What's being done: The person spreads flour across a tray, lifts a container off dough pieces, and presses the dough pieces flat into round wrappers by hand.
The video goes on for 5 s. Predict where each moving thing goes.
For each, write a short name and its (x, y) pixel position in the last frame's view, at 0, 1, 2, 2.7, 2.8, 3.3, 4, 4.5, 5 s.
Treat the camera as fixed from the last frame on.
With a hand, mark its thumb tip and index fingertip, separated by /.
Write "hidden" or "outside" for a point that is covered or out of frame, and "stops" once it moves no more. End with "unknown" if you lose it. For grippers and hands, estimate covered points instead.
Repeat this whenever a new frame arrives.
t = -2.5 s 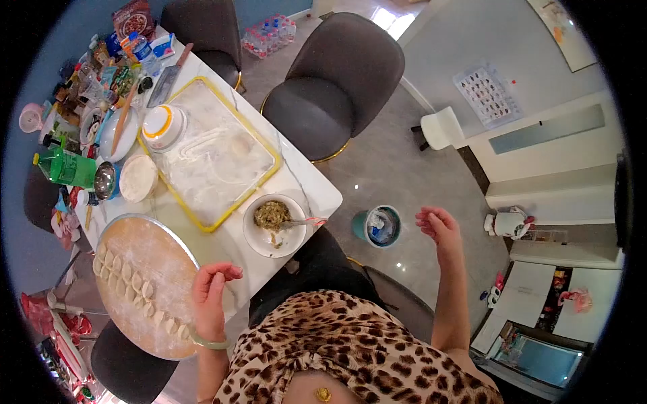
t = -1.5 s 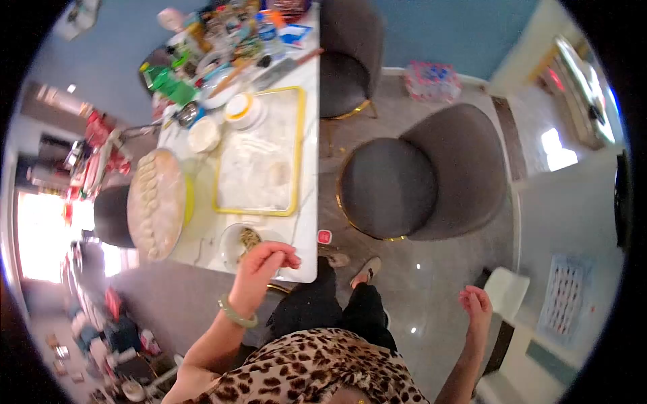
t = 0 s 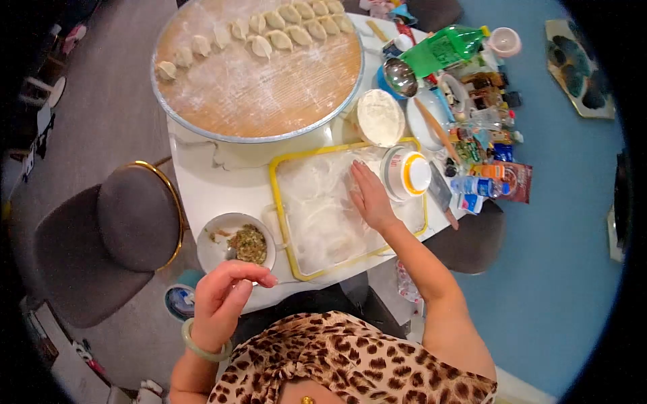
left hand: (238, 265)/(253, 256) (348, 322)/(352, 317) (319, 228)/(298, 212) (363, 235)/(352, 208) (361, 230)/(351, 201) (353, 221)/(342, 196) (389, 215)/(377, 189) (399, 177)/(385, 158) (402, 175)/(394, 161)
right hand: (345, 178)/(346, 152) (314, 265)/(307, 240) (316, 249)/(309, 220) (390, 236)/(384, 219) (387, 224)/(383, 211) (418, 264)/(431, 234) (432, 155)/(433, 140) (416, 147)/(414, 131) (430, 156)/(423, 140)

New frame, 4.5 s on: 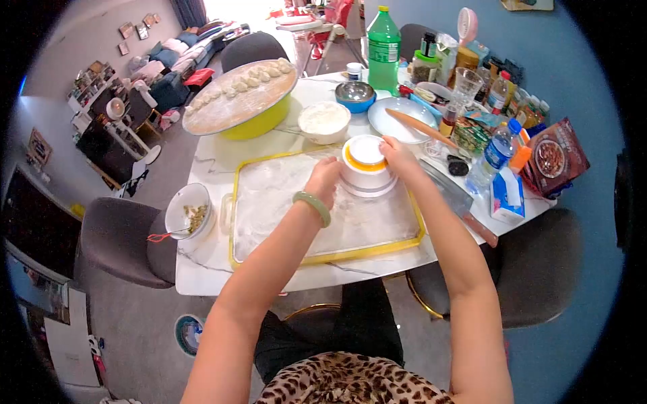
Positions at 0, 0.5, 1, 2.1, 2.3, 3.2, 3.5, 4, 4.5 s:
white bowl with orange band: (367, 164) (370, 161) (401, 160) (449, 172) stops
left hand: (336, 147)/(330, 142) (339, 144)/(335, 139) (377, 128)/(381, 129) (425, 226)/(433, 205) (313, 230)/(314, 212) (212, 229)/(213, 221) stops
right hand: (372, 127)/(375, 119) (385, 125)/(382, 120) (433, 143)/(428, 132) (466, 214)/(456, 201) (392, 184)/(389, 168) (301, 204)/(301, 199) (280, 196)/(278, 173) (269, 192)/(269, 170) (303, 201)/(307, 192)

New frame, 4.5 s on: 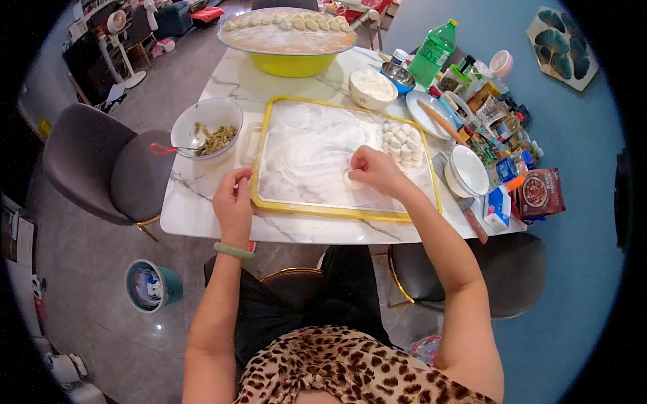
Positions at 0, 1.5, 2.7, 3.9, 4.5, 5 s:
small white dough piece: (353, 178) (357, 190) hidden (425, 180) stops
small white dough piece: hidden hidden hidden (344, 178) (325, 153) (320, 159)
right hand: (346, 157)/(349, 150) (351, 168)/(351, 158) (374, 133)/(372, 128) (339, 155)/(342, 148) (315, 126)/(312, 115) (318, 135)/(318, 130)

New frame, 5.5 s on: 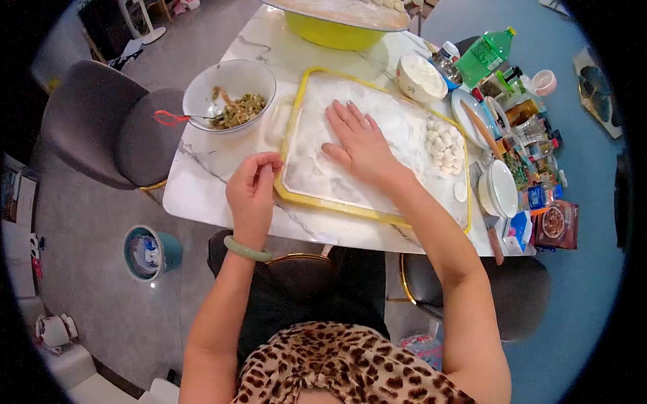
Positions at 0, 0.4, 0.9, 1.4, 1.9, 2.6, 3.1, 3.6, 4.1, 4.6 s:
small white dough piece: (359, 150) (360, 147) (402, 194) (462, 222) stops
small white dough piece: hidden hidden hidden hidden (451, 151) (407, 139) (370, 132) (375, 140) (373, 145) (370, 149)
right hand: (318, 132)/(326, 94) (358, 98)/(358, 83) (407, 165)/(406, 158) (468, 167)/(467, 160) (444, 137)/(449, 128) (331, 108)/(340, 78) (367, 97)/(367, 87) (374, 106)/(375, 100) (332, 117)/(339, 86) (377, 130)/(374, 119)

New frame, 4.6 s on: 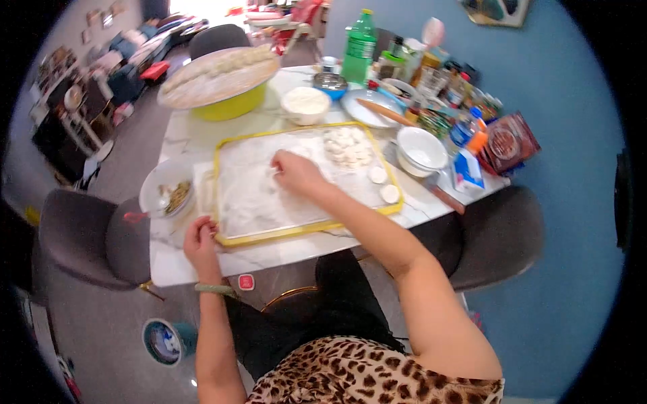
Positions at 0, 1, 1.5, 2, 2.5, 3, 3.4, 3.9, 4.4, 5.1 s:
small white dough piece: (275, 174) (366, 190) stops
small white dough piece: hidden hidden (267, 177) (259, 184) (253, 191) (254, 189) (259, 193) (265, 197) (353, 172) (361, 172)
right hand: (276, 157)/(272, 150) (337, 118)/(331, 112) (257, 168)/(250, 161) (215, 197)/(207, 167) (237, 157)/(231, 146) (252, 174)/(248, 168) (230, 202)/(222, 172) (255, 183)/(253, 175) (351, 155)/(349, 149) (360, 152)/(360, 151)

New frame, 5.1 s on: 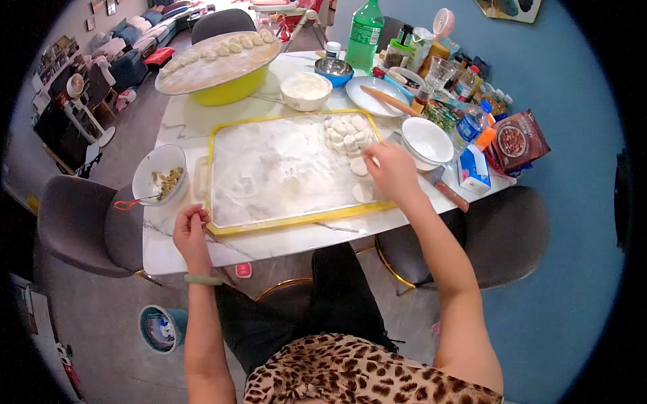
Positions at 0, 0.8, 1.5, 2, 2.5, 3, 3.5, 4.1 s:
small white dough piece: hidden (269, 162) (274, 169) (277, 174) (276, 175) (275, 176) (300, 180) hidden
right hand: (360, 143)/(360, 141) (267, 148)/(261, 143) (235, 172)/(232, 144) (266, 154)/(267, 146) (244, 170)/(243, 140) (255, 146)/(252, 130) (296, 159)/(293, 148) (339, 128)/(337, 118)

